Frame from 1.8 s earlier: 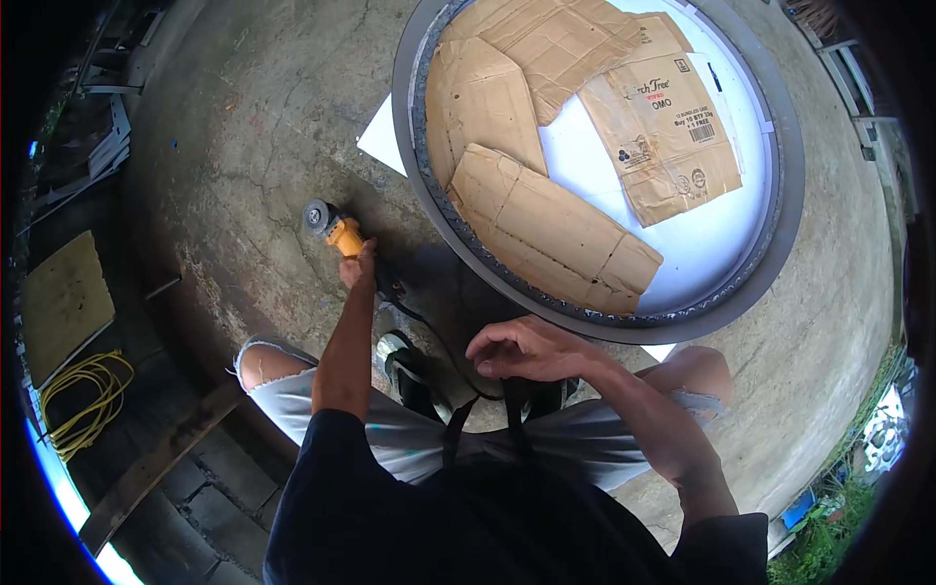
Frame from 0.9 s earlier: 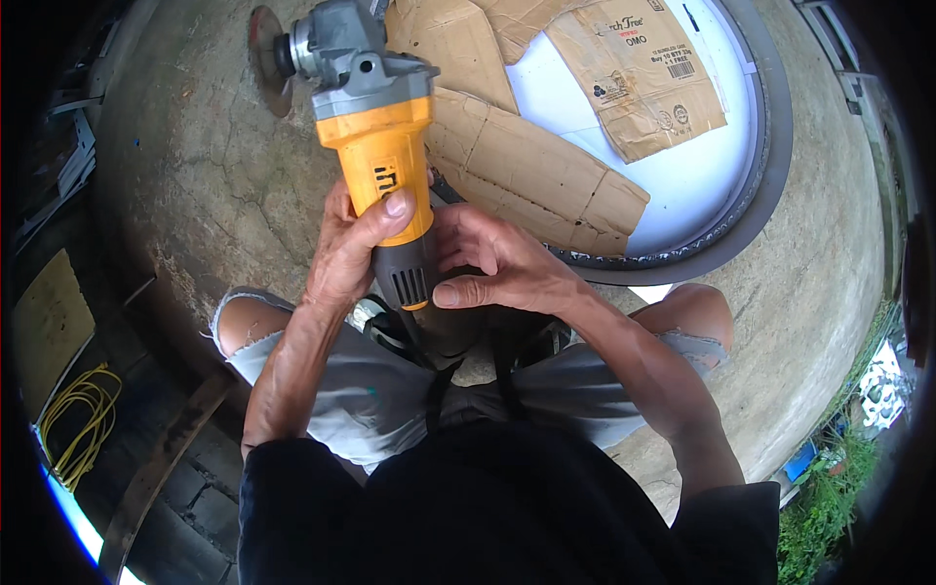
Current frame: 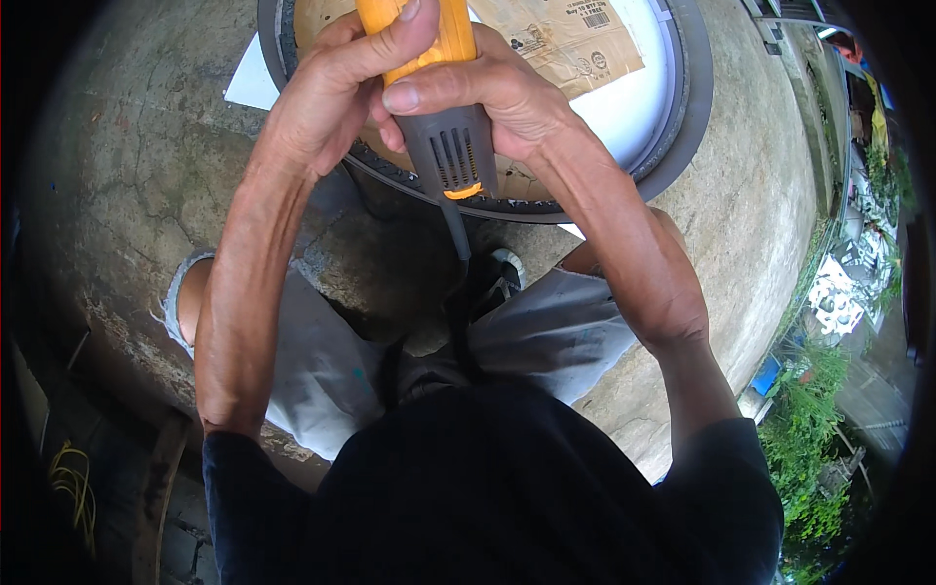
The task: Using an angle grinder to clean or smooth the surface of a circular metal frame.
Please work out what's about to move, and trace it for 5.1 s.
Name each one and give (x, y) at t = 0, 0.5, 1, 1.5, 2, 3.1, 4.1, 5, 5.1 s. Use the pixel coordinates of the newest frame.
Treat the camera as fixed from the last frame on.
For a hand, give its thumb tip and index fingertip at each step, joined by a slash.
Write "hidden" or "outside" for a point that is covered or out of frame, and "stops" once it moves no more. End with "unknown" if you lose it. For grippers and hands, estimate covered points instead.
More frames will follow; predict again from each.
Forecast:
yellow angle grinder: (421, 32) outside outside outside outside (485, 58) (421, 103) stops
left hand: (402, 3)/(438, 28) (406, 73)/(427, 48) (513, 142)/(492, 77) (490, 137)/(474, 92) (552, 109)/(519, 86) (511, 103)/(522, 97) (444, 96)/(471, 94) (440, 98)/(462, 95) (441, 97)/(462, 96)
right hand: (400, 101)/(368, 72) (490, 16)/(465, 9) (526, 6)/(512, 6) (491, 12)/(492, 8) (517, 17)/outside (495, 104)/(510, 78) (453, 116)/(452, 96) unknown

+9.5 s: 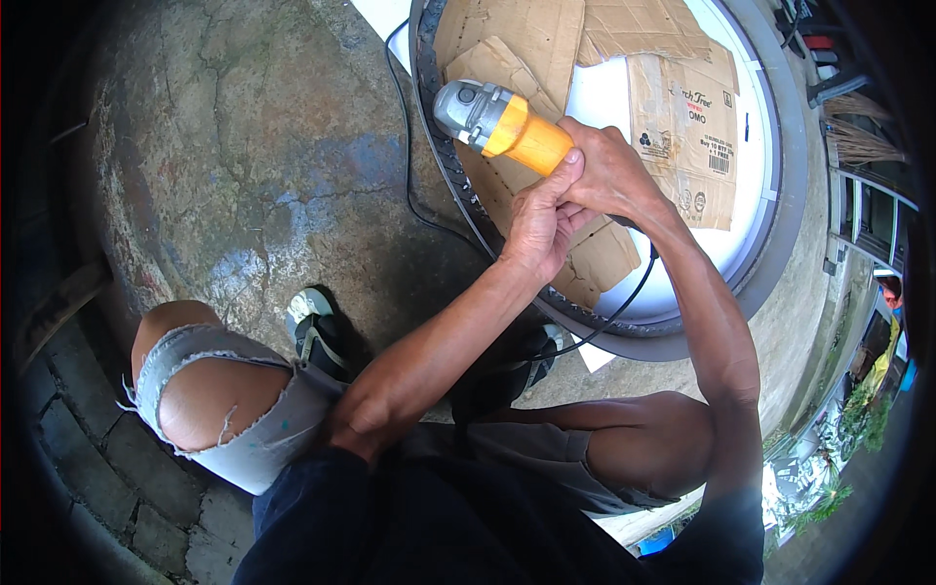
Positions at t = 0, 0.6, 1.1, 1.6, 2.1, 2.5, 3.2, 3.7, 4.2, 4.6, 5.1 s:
yellow angle grinder: (532, 140) (542, 123) (523, 98) (527, 113) stops
left hand: (571, 150)/(584, 158) (579, 136)/(593, 150) (556, 105)/(575, 122) (558, 121)/(575, 136) stops
right hand: (553, 181)/(568, 151) (566, 161)/(577, 141) (547, 130)/(557, 112) (547, 148)/(560, 128) (549, 153)/(565, 134) (548, 157)/(563, 136) (549, 161)/(562, 135) (545, 154)/(562, 132) (546, 160)/(563, 136) (551, 161)/(566, 138) (545, 154)/(563, 135)

